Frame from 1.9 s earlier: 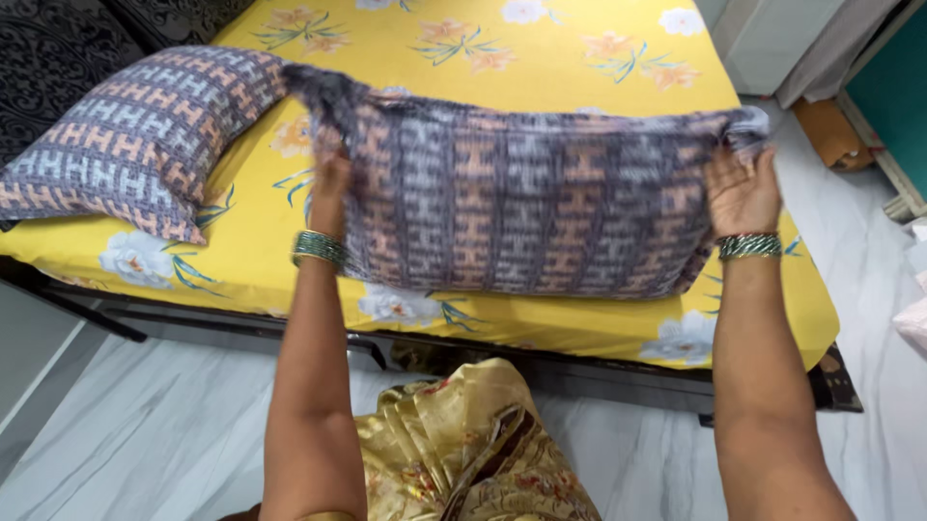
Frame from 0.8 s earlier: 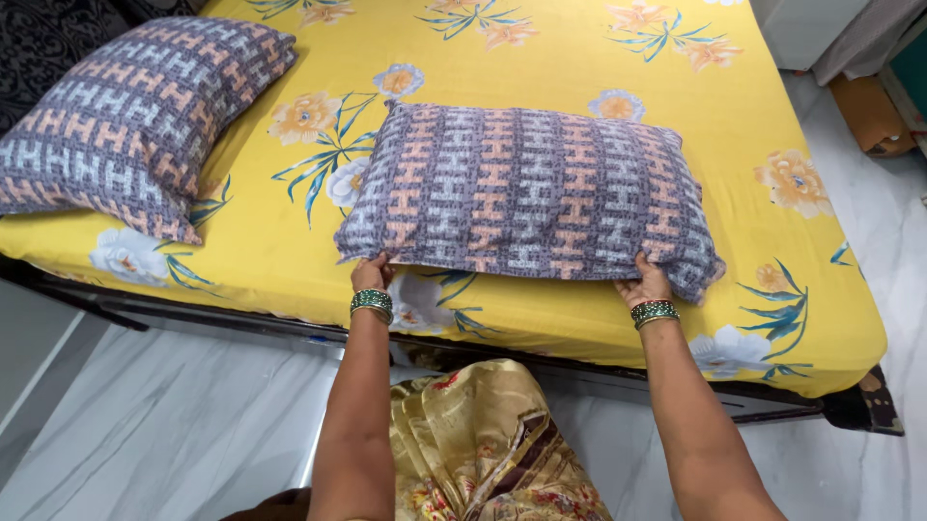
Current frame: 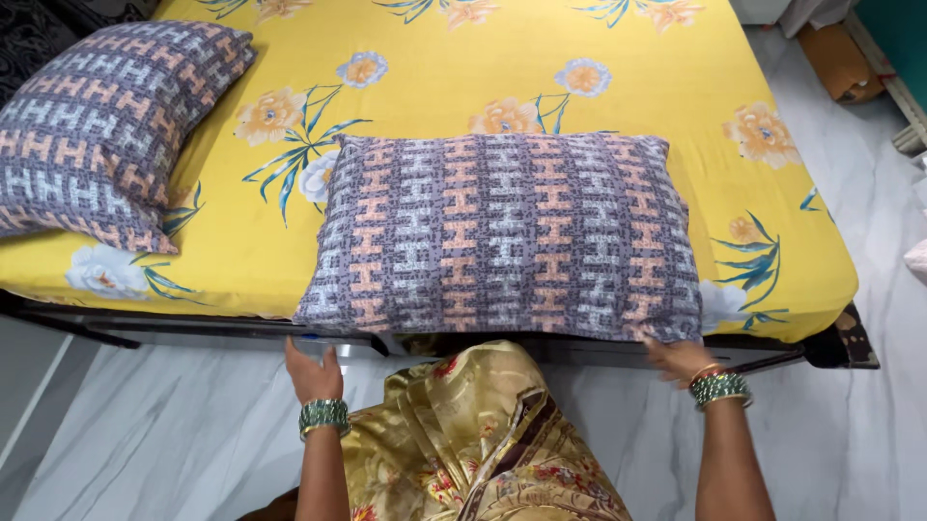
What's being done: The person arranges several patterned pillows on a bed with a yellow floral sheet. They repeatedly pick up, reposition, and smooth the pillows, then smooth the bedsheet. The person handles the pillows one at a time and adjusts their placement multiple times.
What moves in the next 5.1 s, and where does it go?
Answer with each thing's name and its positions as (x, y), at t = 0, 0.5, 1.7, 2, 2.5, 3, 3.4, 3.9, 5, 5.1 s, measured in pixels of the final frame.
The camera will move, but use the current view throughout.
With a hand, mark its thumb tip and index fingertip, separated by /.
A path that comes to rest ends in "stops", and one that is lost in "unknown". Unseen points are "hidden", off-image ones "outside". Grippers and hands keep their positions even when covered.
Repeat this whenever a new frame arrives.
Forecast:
left hand: (331, 346)/(286, 336) (497, 195)/(478, 166) (419, 233)/(390, 207) (424, 232)/(394, 207) (411, 246)/(380, 221) (405, 262)/(370, 242) (408, 255)/(375, 236) (547, 234)/(520, 195) (537, 228)/(517, 193) (537, 230)/(517, 194)
right hand: (645, 336)/(655, 355) (552, 176)/(557, 157) (610, 212)/(630, 184) (607, 214)/(627, 187) (617, 223)/(635, 197) (621, 241)/(644, 218) (615, 236)/(638, 213) (618, 238)/(640, 215) (544, 202)/(546, 181) (548, 204)/(549, 177)

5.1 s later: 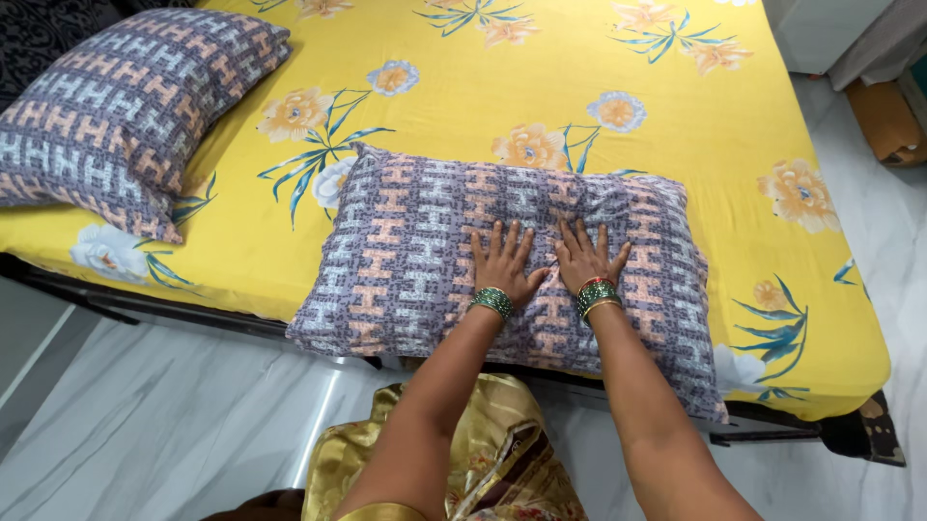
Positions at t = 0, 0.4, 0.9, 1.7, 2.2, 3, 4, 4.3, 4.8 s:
left hand: (547, 270)/(531, 230) (488, 226)/(462, 197) (486, 221)/(459, 190) (443, 198)/(421, 173) (437, 191)/(409, 168) (403, 273)/(366, 251) (508, 277)/(487, 238) (444, 254)/(415, 224) (344, 300)/(323, 285)
right hand: (561, 244)/(566, 216) (560, 245)/(566, 219) (559, 247)/(566, 219) (560, 248)/(566, 219) (557, 242)/(563, 214) (576, 266)/(589, 235) (528, 273)/(537, 241) (583, 262)/(604, 232) (649, 297)/(678, 275)

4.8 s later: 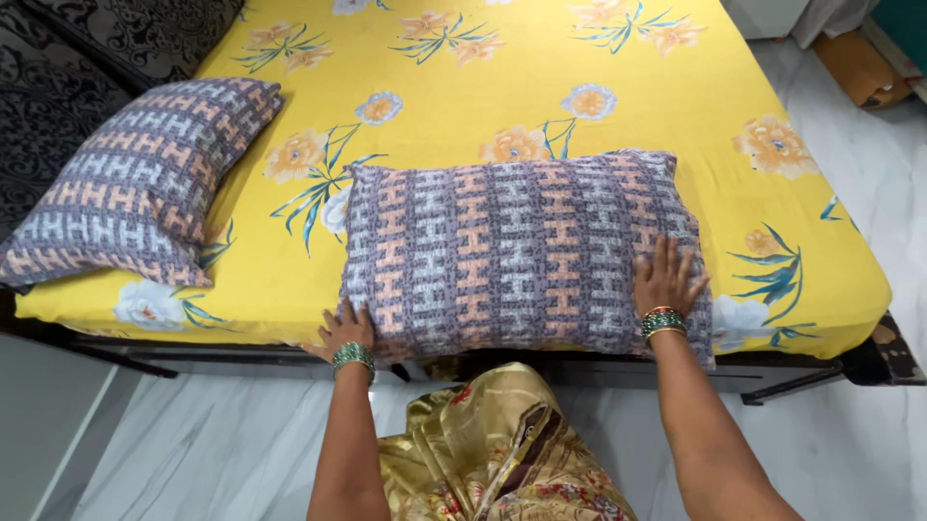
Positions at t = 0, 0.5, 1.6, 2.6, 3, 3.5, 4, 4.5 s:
left hand: (364, 310)/(343, 301) (470, 254)/(440, 229) (466, 258)/(441, 232) (489, 253)/(458, 229) (464, 240)/(437, 216) (449, 241)/(416, 220) (407, 301)/(366, 291) (411, 306)/(372, 295)
right hand: (643, 259)/(666, 235) (542, 248)/(547, 217) (650, 231)/(675, 218) (560, 231)/(569, 204) (548, 228)/(558, 200) (550, 231)/(561, 206) (570, 261)/(583, 230) (485, 290)/(484, 259)

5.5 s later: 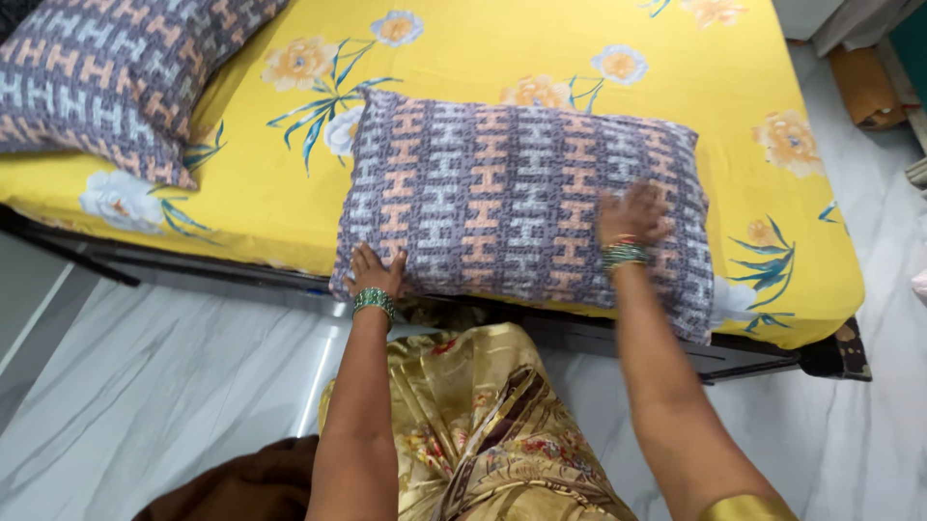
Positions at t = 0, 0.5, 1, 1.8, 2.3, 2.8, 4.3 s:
left hand: (404, 253)/(359, 241) (514, 212)/(499, 176) (509, 217)/(497, 184) (509, 227)/(493, 191) (408, 257)/(360, 244) (467, 236)/(443, 203) (212, 375)/(208, 382)
right hand: (607, 187)/(650, 176) (516, 221)/(528, 186) (569, 155)/(585, 139) (670, 252)/(694, 237) (692, 279)/(717, 260) (590, 195)/(603, 169) (454, 200)/(496, 183)

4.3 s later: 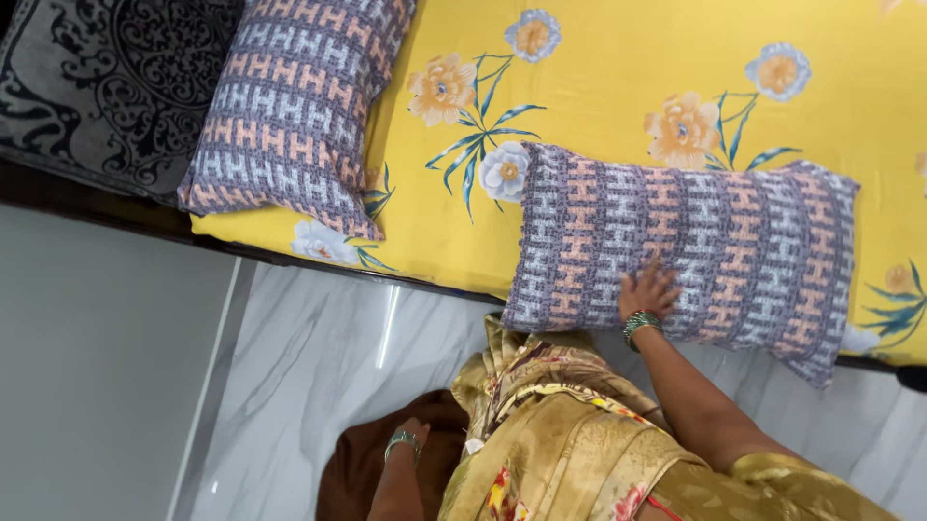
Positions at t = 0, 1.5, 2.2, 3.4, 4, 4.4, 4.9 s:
purple H-patterned pillow: (681, 258) (688, 238) (536, 109) (529, 109) (543, 129) (546, 122) (514, 73)
left hand: (441, 410)/(430, 408) (579, 211)/(551, 212) (420, 129)/(422, 123) (435, 138)/(408, 129) (447, 171)/(426, 168) (466, 177)/(444, 153) (427, 99)/(430, 84)
right hand: (622, 271)/(660, 255) (702, 287)/(697, 294) (582, 129)/(596, 120) (537, 166)/(549, 184) (571, 167)/(596, 176) (575, 161)/(582, 171) (553, 116)/(555, 126)

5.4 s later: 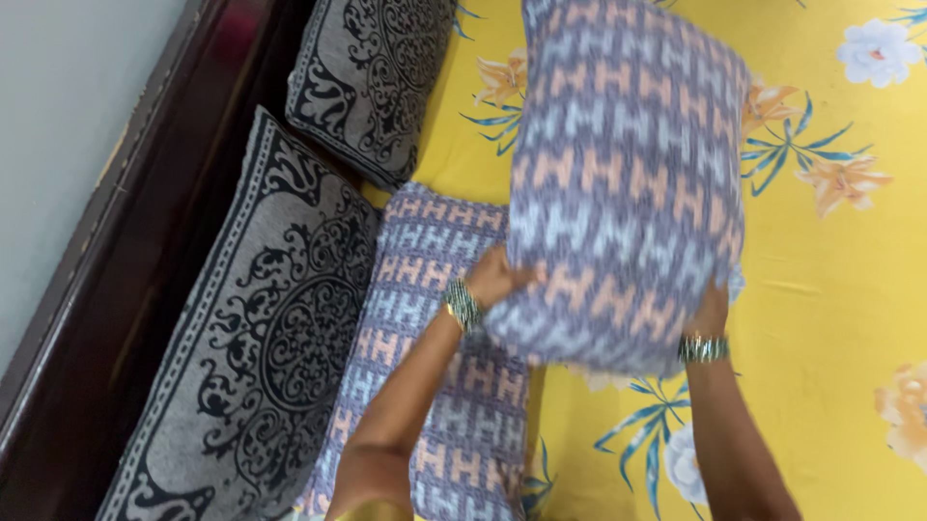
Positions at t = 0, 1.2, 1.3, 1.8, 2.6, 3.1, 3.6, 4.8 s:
purple H-patterned pillow: (626, 181) (492, 119) (495, 123) (495, 122) (498, 128) (485, 128) (482, 133) hidden
left hand: (544, 272)/(527, 237) (458, 270)/(434, 250) (459, 271)/(435, 251) (463, 273)/(438, 254) (463, 276)/(439, 258) (463, 275)/(439, 258) (462, 274)/(438, 256) (360, 467)/(328, 458)
right hand: (697, 247)/(705, 239) (477, 199)/(462, 164) (467, 193)/(449, 158) (449, 180)/(439, 176) (561, 150)/(580, 142) (535, 159)/(565, 142) (524, 257)/(542, 231) outside/(532, 487)

